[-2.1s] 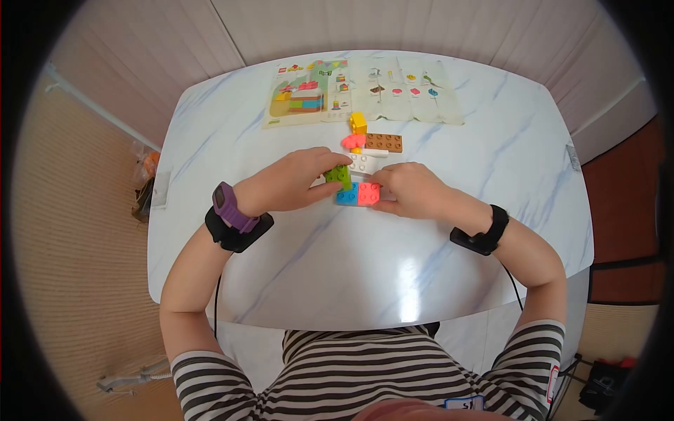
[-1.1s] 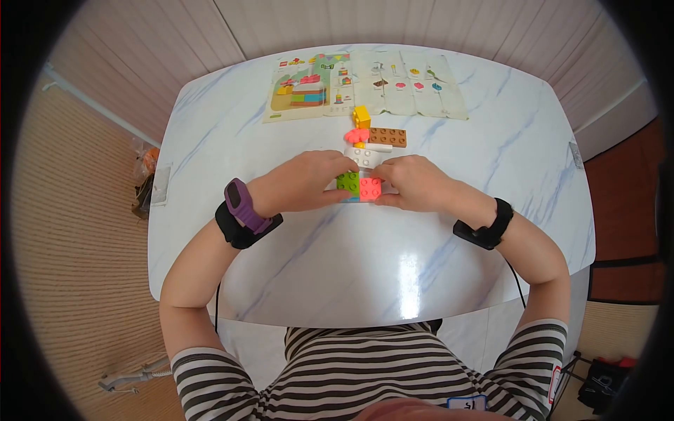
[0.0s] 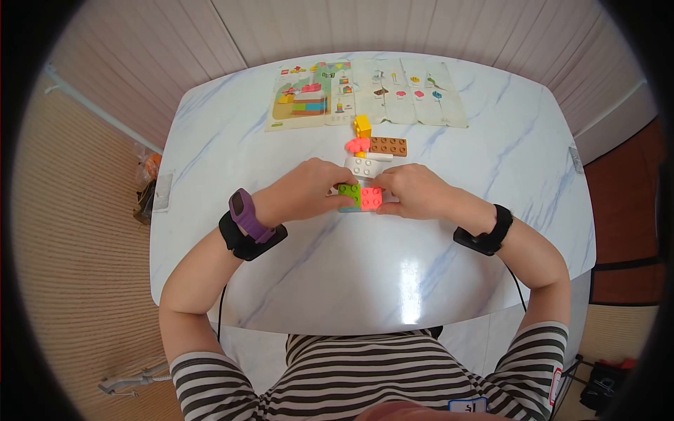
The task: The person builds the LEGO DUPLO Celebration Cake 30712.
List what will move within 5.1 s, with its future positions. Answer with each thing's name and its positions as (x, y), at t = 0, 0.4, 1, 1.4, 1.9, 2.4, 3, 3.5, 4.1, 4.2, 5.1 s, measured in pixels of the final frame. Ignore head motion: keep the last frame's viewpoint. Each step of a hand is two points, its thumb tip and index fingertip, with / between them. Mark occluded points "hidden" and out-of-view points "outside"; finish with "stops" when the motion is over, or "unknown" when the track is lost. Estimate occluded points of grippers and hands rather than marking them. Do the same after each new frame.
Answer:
lime green square brick: (350, 194) (348, 195) (335, 198) (332, 199) (333, 200) (337, 201) (338, 203) (352, 209) stops
blue square brick: (350, 209) (350, 209) (350, 209) (350, 209) (350, 209) (350, 209) (343, 213) (356, 221) stops
coral pink square brick: (372, 199) (371, 199) (362, 202) (362, 202) (362, 202) (362, 202) (360, 204) (374, 213) (375, 218) (374, 220) (367, 228)
yellow square brick: (362, 125) (362, 125) (362, 125) (359, 127) (380, 164) (394, 208) (397, 217) (396, 214) (379, 202) (375, 205) (374, 208)
left hand: (346, 202)/(351, 183) (347, 209)/(349, 183) (334, 214)/(337, 192) (334, 215)/(333, 195) (334, 218)/(330, 196) (335, 216)/(328, 195) (334, 216)/(330, 195) (344, 224)/(343, 201) (345, 225)/(345, 202) (345, 224)/(343, 202) (348, 212)/(351, 201)
right hand: (382, 212)/(386, 197) (379, 212)/(380, 194) (381, 138)/(375, 123) (372, 132)/(356, 119) (396, 175)/(384, 161) (405, 223)/(403, 205) (408, 218)/(406, 198) (408, 223)/(398, 201) (396, 211)/(382, 189) (393, 213)/(380, 192) (387, 210)/(386, 197)

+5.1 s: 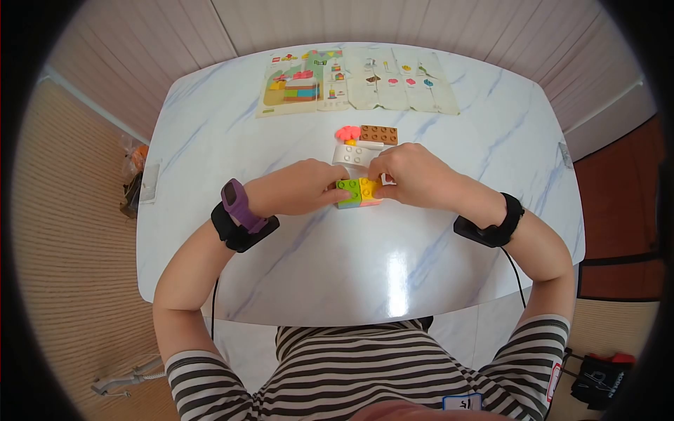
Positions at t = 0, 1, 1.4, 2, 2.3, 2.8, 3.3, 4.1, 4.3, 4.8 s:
lime green square brick: (349, 191) (340, 204) stops
yellow square brick: (370, 189) (368, 214) stops
brown rectangular studded plate: (379, 135) (379, 135) (379, 135) (399, 127) (375, 160) (349, 186) (348, 192) (349, 195) (349, 196) (362, 203)
left hand: (341, 197)/(343, 186) (341, 207)/(335, 188) (337, 213)/(336, 191) (319, 209)/(326, 173) (338, 177)/(343, 148) (331, 200)/(330, 177) (329, 205)/(323, 186) (328, 208)/(328, 187) (329, 208)/(329, 186) (319, 167)/(323, 150)
right hand: (380, 195)/(379, 182) (412, 179)/(406, 167) (413, 149)/(407, 135) (419, 136)/(416, 129) (401, 175)/(392, 154) (376, 197)/(370, 178) (373, 202)/(364, 178) (372, 208)/(367, 187) (371, 207)/(368, 186) (393, 173)/(386, 156)

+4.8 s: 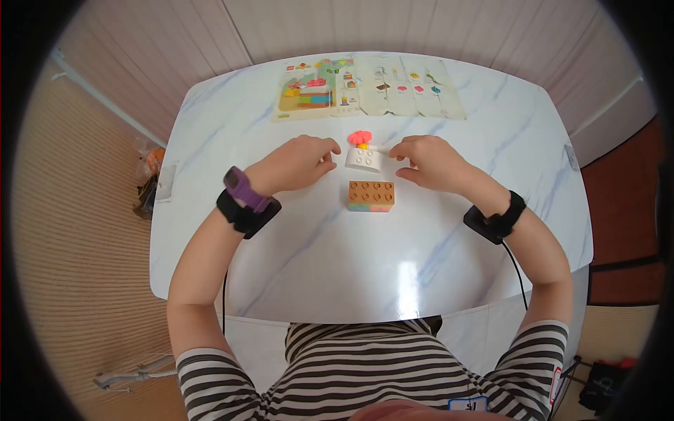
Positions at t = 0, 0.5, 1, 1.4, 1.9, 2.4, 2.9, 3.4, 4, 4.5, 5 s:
white rounded brick: (363, 159) (362, 161) (360, 165) (369, 147) (371, 183) (373, 187) (372, 188) (373, 190) stops
left hand: (332, 168)/(336, 152) (347, 175)/(347, 154) (344, 177)/(346, 159) (352, 164)/(349, 144) (351, 197)/(357, 173) (353, 201)/(358, 179) (352, 201)/(357, 180) (352, 205)/(355, 182) (353, 204)/(355, 181) (329, 207)/(337, 172) (332, 180)/(334, 159)
right hand: (402, 174)/(395, 158) (381, 179)/(385, 161) (378, 180)/(383, 164) (388, 165)/(386, 144) (392, 196)/(391, 178) (392, 202)/(393, 183) (393, 202)/(394, 183) (393, 204)/(394, 182) (392, 205)/(391, 181) (410, 160)/(407, 146) (368, 138)/(370, 127)

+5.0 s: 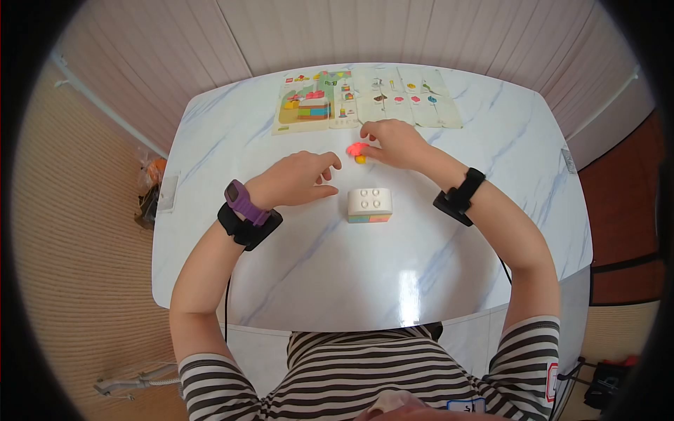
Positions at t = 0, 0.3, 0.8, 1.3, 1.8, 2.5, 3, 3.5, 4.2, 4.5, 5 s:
coral pink flower piece: (357, 149) (358, 148) (358, 144) (376, 171) (376, 202) (372, 200) (373, 202) (370, 188) stops
white toy candle with yellow flame: (366, 160) (366, 160) (366, 160) (366, 160) (366, 160) (366, 160) (366, 160) (366, 160) (380, 158) (375, 139) (370, 150)
left hand: (331, 192)/(333, 171) (332, 182)/(333, 163) (338, 174)/(336, 152) (369, 184)/(368, 164) (371, 207)/(363, 190) (363, 207)/(356, 191) (363, 207)/(357, 193) (359, 226)/(361, 188) (354, 206)/(349, 175) (362, 156)/(360, 133) (373, 156)/(368, 136)
right hand: (366, 150)/(367, 139) (359, 157)/(363, 146) (357, 157)/(361, 143) (379, 185)/(381, 167) (382, 207)/(377, 189) (375, 210)/(374, 192) (376, 211)/(377, 194) (404, 172)/(398, 157) (388, 164)/(389, 158) (381, 151)/(385, 141) (374, 166)/(376, 159)

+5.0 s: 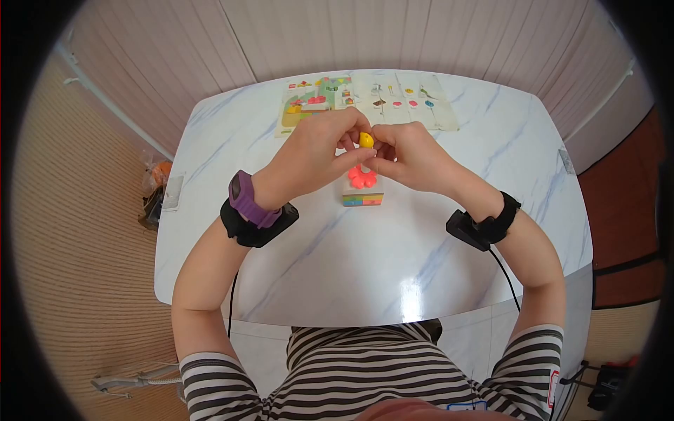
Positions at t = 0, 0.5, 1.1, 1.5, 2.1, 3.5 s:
left hand: (369, 152)/(364, 134) (367, 157)/(361, 142) (366, 161)/(359, 147) (367, 163)/(357, 149) (353, 208)/(347, 186) (310, 224)/(295, 207)
right hand: (370, 162)/(372, 156) (370, 166)/(370, 157) (368, 168)/(370, 161) (364, 172)/(368, 166) (372, 206)/(378, 184) (434, 345)/(431, 342)

